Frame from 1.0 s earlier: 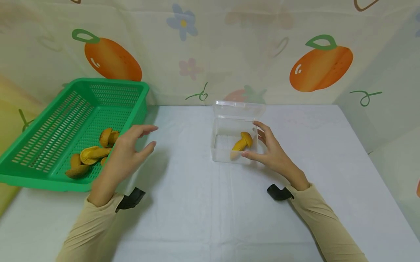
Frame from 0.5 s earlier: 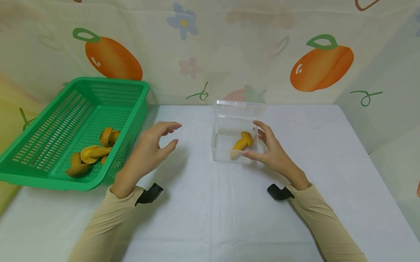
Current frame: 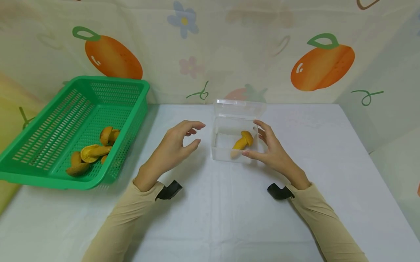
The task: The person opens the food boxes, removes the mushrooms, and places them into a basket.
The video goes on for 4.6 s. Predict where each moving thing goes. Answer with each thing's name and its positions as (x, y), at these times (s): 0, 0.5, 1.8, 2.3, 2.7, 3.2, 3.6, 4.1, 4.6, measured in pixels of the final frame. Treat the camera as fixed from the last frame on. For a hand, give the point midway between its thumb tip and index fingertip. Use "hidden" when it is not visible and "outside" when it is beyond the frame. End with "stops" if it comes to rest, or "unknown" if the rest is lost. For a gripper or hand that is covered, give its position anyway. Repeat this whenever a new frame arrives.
yellow-brown mushroom: (242, 143) (242, 143) (242, 143) (245, 140) (245, 140) (245, 135) (245, 133) (238, 131) (221, 130)
left hand: (198, 133) (217, 133) (243, 135) (243, 138) (243, 140) (245, 135) (245, 131) (237, 129) (220, 129)

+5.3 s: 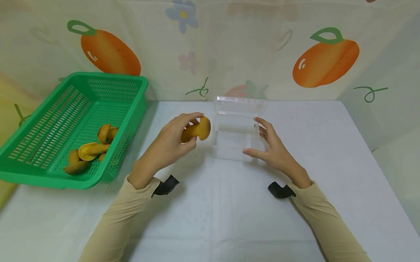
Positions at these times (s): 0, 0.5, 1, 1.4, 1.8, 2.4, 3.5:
yellow-brown mushroom: (197, 130) (171, 124) (148, 112) (135, 108) (127, 109) (121, 112) (117, 115)
left hand: (195, 127) (171, 119) (145, 108) (133, 107) (124, 108) (120, 109) (145, 109)

